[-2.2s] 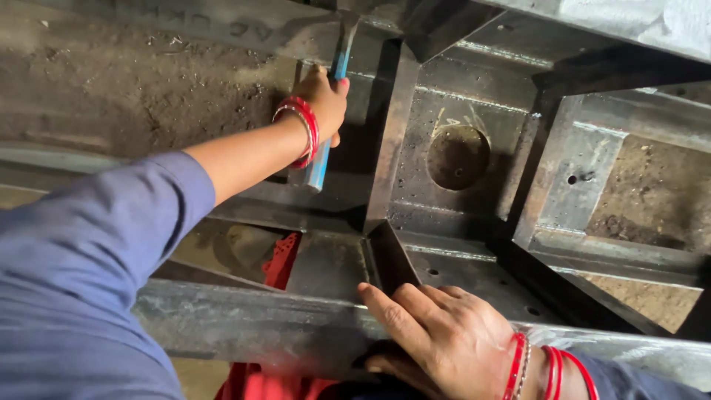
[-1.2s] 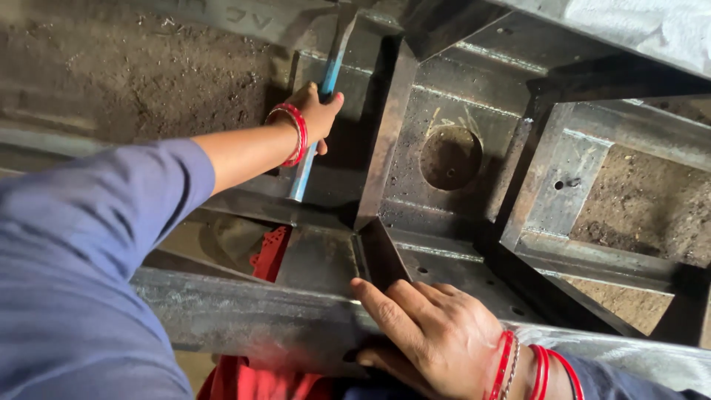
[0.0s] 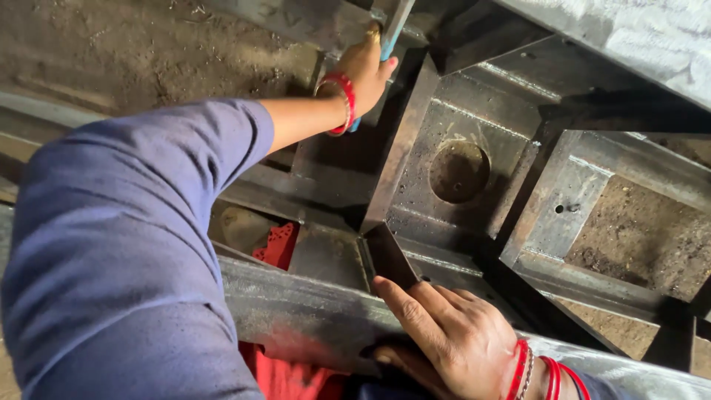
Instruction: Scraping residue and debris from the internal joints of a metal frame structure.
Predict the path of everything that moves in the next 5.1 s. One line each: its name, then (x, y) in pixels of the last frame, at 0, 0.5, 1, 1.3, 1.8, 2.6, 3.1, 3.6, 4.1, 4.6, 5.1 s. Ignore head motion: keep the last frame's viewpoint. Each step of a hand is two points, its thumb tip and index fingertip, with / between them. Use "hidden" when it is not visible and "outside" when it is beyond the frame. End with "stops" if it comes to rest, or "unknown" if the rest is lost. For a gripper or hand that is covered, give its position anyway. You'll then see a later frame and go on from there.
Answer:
blue-handled metal chisel: (384, 50) (408, 69) (400, 80) (418, 63) (426, 76) (403, 71) (409, 68) (402, 72) (387, 75) (375, 95) (366, 95)
left hand: (391, 60)/(375, 41) (412, 86)/(397, 66) (406, 91)/(393, 85) (414, 73)/(405, 54) (433, 83)/(418, 70) (417, 67)/(401, 60) (425, 58)/(412, 40) (422, 58)/(410, 48) (405, 55)/(404, 41) (394, 70)/(398, 48) (392, 57)/(392, 34)
right hand: (383, 354)/(383, 276) (384, 351)/(384, 272) (381, 352)/(382, 274) (379, 350)/(379, 272) (380, 350)/(376, 270) (370, 353)/(368, 274) (368, 362)/(364, 279) (364, 354)/(361, 274) (365, 359)/(362, 278) (365, 360)/(362, 278) (361, 364)/(358, 284)

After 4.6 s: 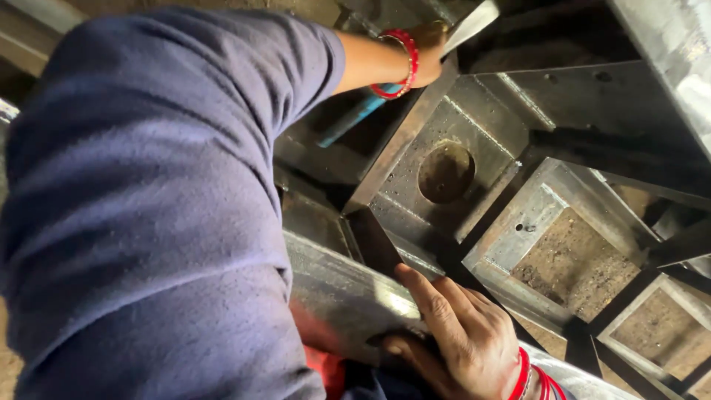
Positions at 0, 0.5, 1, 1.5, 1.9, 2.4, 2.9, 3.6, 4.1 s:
blue-handled metal chisel: (409, 76) (399, 73) (405, 48) (429, 85) (431, 114) (383, 87) (360, 107) (406, 73) (434, 74)
left hand: (439, 57)/(448, 35) (439, 42)/(446, 18) (471, 1)/(462, 8) (484, 89)/(470, 83) (449, 132)/(439, 120) (408, 101)/(398, 92) (367, 125)/(351, 130) (417, 91)/(407, 97) (452, 81)/(436, 97)
right hand: (388, 347)/(408, 264) (387, 351)/(407, 271) (386, 355)/(410, 272) (393, 346)/(417, 266) (398, 339)/(419, 261) (395, 338)/(419, 260) (397, 333)/(422, 256) (405, 348)/(426, 272) (422, 354)/(441, 272)

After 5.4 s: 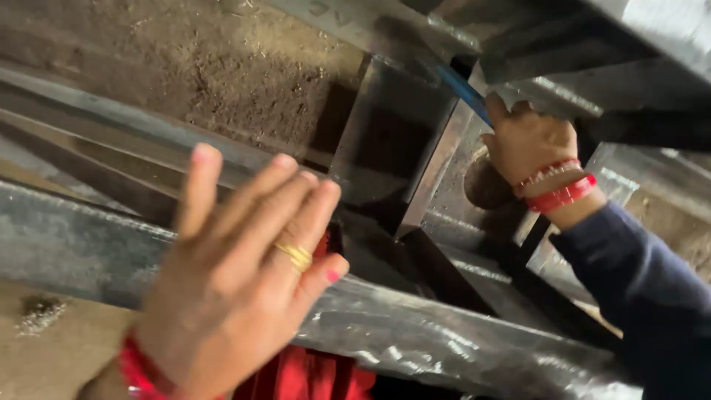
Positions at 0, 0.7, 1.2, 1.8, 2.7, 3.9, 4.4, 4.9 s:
blue-handled metal chisel: (480, 107) (466, 107) (438, 103) (429, 101) (474, 125) (459, 156) (435, 159) (454, 129)
left hand: (348, 270)/(331, 191) (442, 343)/(424, 271) (443, 339)/(419, 277) (437, 342)/(416, 285) (439, 335)/(407, 286) unknown
right hand: (482, 136)/(491, 101) (467, 119)/(460, 127) (443, 136)/(441, 143) (439, 131)/(434, 137) (473, 153)/(468, 158) (451, 166)/(451, 166) (423, 168)/(432, 170) (439, 156)/(447, 143)

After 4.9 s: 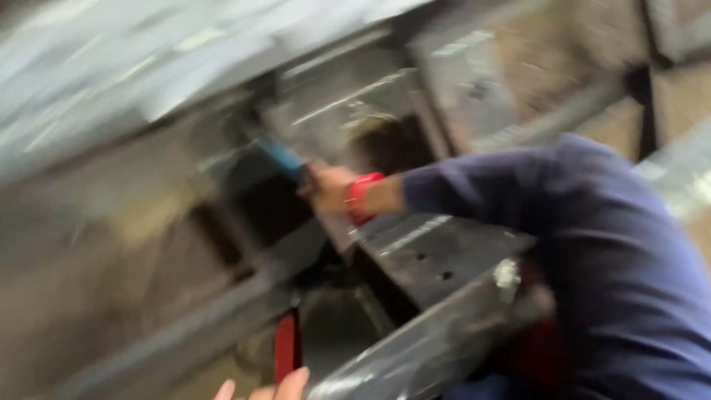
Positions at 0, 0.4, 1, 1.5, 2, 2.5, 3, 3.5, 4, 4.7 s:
blue-handled metal chisel: (298, 167) (314, 157) (303, 151) (251, 170) (259, 169) (267, 200) (287, 199) (278, 166) (279, 165) (280, 185)
left hand: outside/(319, 373) (322, 379)/(285, 345) (325, 380)/(283, 347) (331, 377)/(283, 349) (328, 377)/(280, 343) (328, 384)/(279, 353) (328, 378)/(278, 347) (330, 378)/(282, 344) (331, 379)/(286, 343) (336, 378)/(290, 343)
right hand: (305, 197)/(307, 177) (348, 180)/(327, 149) (336, 180)/(315, 141) (292, 222)/(278, 203) (284, 244)/(299, 220) (287, 273)/(299, 243) (334, 271)/(321, 272) (318, 243)/(315, 236) (333, 244)/(325, 239) (323, 253)/(320, 241)

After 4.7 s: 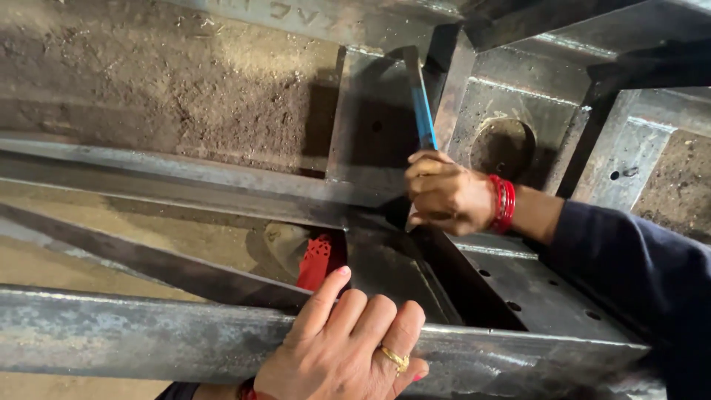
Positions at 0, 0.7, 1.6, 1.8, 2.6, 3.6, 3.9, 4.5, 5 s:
blue-handled metal chisel: (427, 131) (429, 106) (431, 112) (437, 99) (459, 97) (535, 73) (505, 89) (489, 100) (460, 126)
left hand: (426, 362)/(405, 301) (426, 360)/(406, 300) (429, 361)/(407, 299) (429, 356)/(404, 302) (424, 357)/(404, 299) (430, 362)/(407, 305) (382, 366)/(371, 323) (408, 327)/(412, 285) (312, 238)/(318, 215)
right hand: (418, 221)/(422, 208) (423, 192)/(418, 175) (424, 196)/(407, 163) (434, 175)/(437, 123) (453, 126)/(463, 86) (540, 89)/(533, 76) (505, 100)/(501, 81) (495, 111)/(477, 99) (458, 149)/(449, 131)

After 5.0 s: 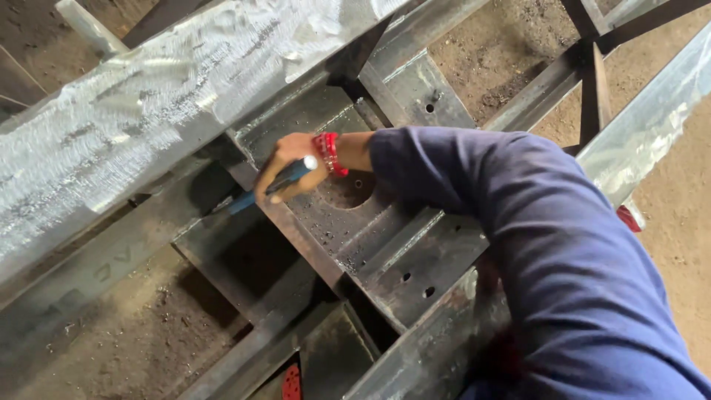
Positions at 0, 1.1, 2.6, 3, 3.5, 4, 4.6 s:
blue-handled metal chisel: (261, 193) (250, 174) (241, 192) (236, 181) (235, 195) (216, 220) (215, 222)
left hand: (270, 346)/(261, 325) (339, 399)/(297, 365) (339, 387)/(296, 357) (340, 386)/(295, 358) (345, 390)/(296, 362) (350, 392)/(298, 369) (353, 390)/(296, 361)
right hand: (276, 207)/(259, 202) (284, 205)/(284, 193) (265, 214)/(273, 204) (259, 198)/(270, 193) (266, 231)/(269, 219) (265, 253)/(255, 243) (252, 263)/(254, 252)

